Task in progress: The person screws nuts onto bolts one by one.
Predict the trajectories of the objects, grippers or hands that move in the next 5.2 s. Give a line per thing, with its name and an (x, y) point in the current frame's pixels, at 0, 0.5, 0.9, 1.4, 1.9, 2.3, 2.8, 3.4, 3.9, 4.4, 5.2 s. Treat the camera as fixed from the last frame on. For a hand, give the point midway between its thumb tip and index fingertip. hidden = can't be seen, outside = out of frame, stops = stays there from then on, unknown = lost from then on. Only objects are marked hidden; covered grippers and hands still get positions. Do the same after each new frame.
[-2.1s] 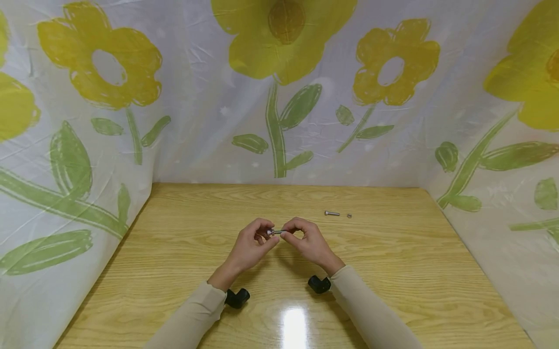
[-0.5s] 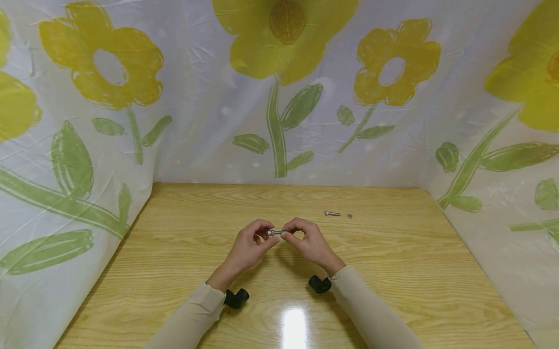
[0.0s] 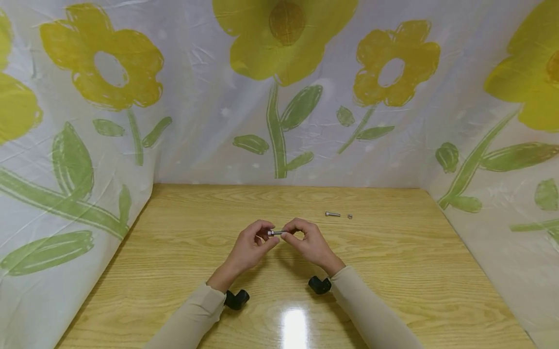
silver bolt: (277, 233) (278, 232) (278, 233) (278, 231) (279, 231) (278, 234) (279, 234) (277, 229) (277, 221) (277, 213) (273, 209)
small steel nut: (272, 233) (272, 232) (272, 232) (272, 231) (273, 231) (272, 233) (273, 234) (271, 230) (271, 221) (271, 214) (268, 209)
left hand: (272, 234) (272, 233) (271, 233) (271, 233) (271, 233) (270, 235) (270, 236) (268, 233) (267, 223) (267, 217) (264, 211)
right hand: (277, 234) (277, 234) (277, 234) (279, 233) (279, 233) (278, 235) (278, 236) (278, 231) (277, 221) (276, 215) (274, 210)

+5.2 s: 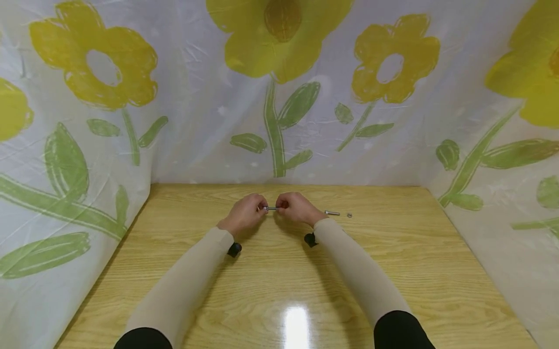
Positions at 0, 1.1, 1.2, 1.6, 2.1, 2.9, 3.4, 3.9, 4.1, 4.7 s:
left hand: (263, 211) (260, 214) (260, 214) (260, 214) (260, 213) (258, 214) (261, 217) (269, 219) (274, 220) (284, 221)
right hand: (272, 210) (269, 213) (269, 213) (268, 213) (268, 213) (273, 213) (276, 216) (284, 219) (289, 220) (301, 223)

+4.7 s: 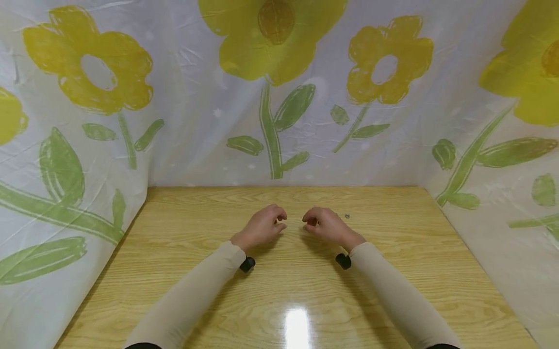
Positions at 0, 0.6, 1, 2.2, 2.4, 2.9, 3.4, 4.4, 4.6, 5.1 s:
left hand: (282, 223) (292, 224) (299, 223) (311, 218) (313, 217) (315, 215) stops
right hand: (298, 225) (310, 227) (319, 224) (331, 219) (333, 217) (339, 214) stops

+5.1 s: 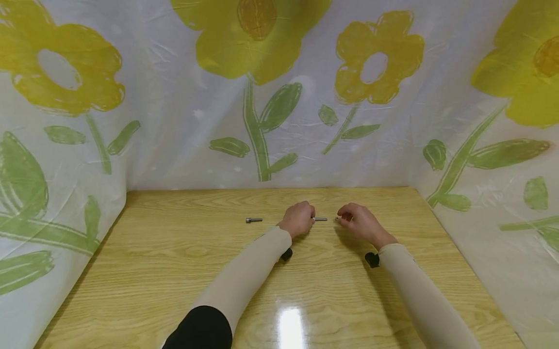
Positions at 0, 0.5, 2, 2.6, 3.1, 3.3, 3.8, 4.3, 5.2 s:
silver bolt: (319, 219) (319, 220) (310, 220) (297, 228) (287, 231) (282, 232) (274, 234) (268, 234) (264, 235)
small steel nut: (338, 218) (338, 219) (334, 221) (321, 226) (311, 227) (307, 229) (295, 231) (282, 231) (274, 234)
left hand: (309, 220) (309, 219) (299, 220) (286, 227) (277, 233) (272, 234) (264, 235) (258, 235) (254, 237)
right hand: (332, 218) (333, 218) (329, 222) (316, 226) (306, 230) (302, 231) (290, 231) (278, 232) (268, 234)

